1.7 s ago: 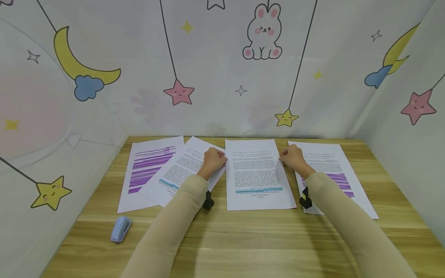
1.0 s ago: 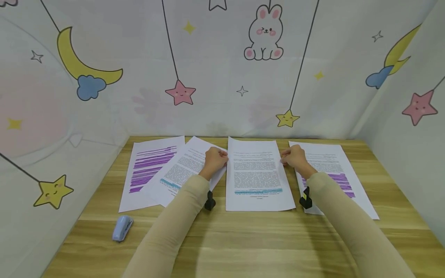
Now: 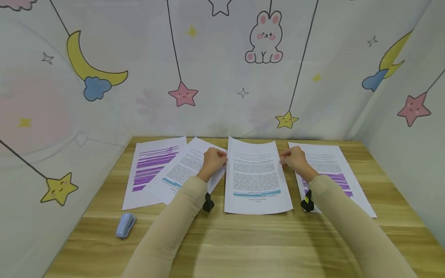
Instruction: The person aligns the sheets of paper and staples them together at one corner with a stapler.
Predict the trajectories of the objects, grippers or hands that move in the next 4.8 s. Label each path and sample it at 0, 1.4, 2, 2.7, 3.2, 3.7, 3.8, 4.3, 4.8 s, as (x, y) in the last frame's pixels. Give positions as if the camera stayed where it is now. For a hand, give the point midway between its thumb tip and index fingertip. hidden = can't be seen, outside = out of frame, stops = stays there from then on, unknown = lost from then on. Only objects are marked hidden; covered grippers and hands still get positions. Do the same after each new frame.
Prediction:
printed sheet with blue highlighting: (256, 175) (258, 181) (259, 186) (258, 191) (260, 197) (261, 201) (261, 201) (261, 205) (262, 206)
left hand: (223, 157) (224, 161) (224, 164) (223, 167) (223, 172) (225, 175) (225, 176) (225, 179) (225, 182)
right hand: (276, 159) (279, 164) (281, 167) (280, 171) (281, 175) (282, 178) (282, 179) (282, 182) (283, 183)

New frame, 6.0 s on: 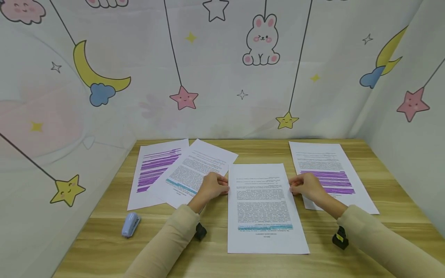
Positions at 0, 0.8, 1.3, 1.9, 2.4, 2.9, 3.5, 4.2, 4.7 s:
left hand: (225, 184) (228, 178) (242, 175) (261, 174) (271, 177) (281, 181) (286, 180) (291, 178) (291, 177)
right hand: (285, 185) (293, 179) (303, 174) (312, 170) (320, 168) (330, 166) (340, 166) (348, 170) (349, 170)

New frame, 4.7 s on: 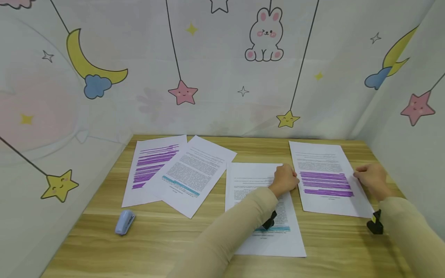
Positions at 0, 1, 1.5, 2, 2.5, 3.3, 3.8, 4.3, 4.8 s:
printed sheet with purple highlighting: (326, 175) (329, 174) (329, 174) (327, 175) (326, 176) (321, 176) (317, 176) (308, 176) (302, 177)
left hand: (290, 178) (291, 179) (291, 178) (294, 175) (293, 173) (286, 170) (278, 169) (269, 169) (260, 169)
right hand: (349, 172) (351, 172) (351, 171) (349, 169) (348, 167) (342, 166) (334, 165) (323, 163) (318, 162)

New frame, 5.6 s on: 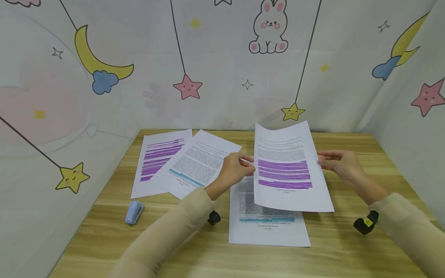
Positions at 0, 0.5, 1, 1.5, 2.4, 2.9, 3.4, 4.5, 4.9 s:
printed sheet with purple highlighting: (287, 167) (280, 173) (274, 181) (270, 188) (267, 195) (267, 196) (266, 196) (265, 197) (261, 198)
left hand: (249, 166) (241, 172) (235, 180) (232, 187) (230, 193) (229, 196) (229, 196) stops
right hand: (312, 156) (305, 162) (300, 169) (296, 175) (292, 181) (291, 183) (290, 185) stops

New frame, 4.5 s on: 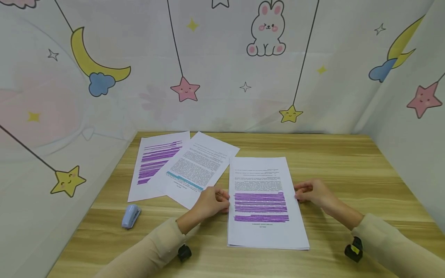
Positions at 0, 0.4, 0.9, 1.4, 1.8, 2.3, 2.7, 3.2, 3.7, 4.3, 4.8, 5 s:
left hand: (225, 201) (225, 201) (223, 194) (208, 179) (193, 170) (180, 163) (170, 159) (167, 157) (167, 156) (167, 157) stops
right hand: (289, 191) (289, 190) (279, 183) (258, 176) (238, 176) (225, 174) (220, 176) (218, 175) (217, 176) (217, 175) (217, 172) (217, 171)

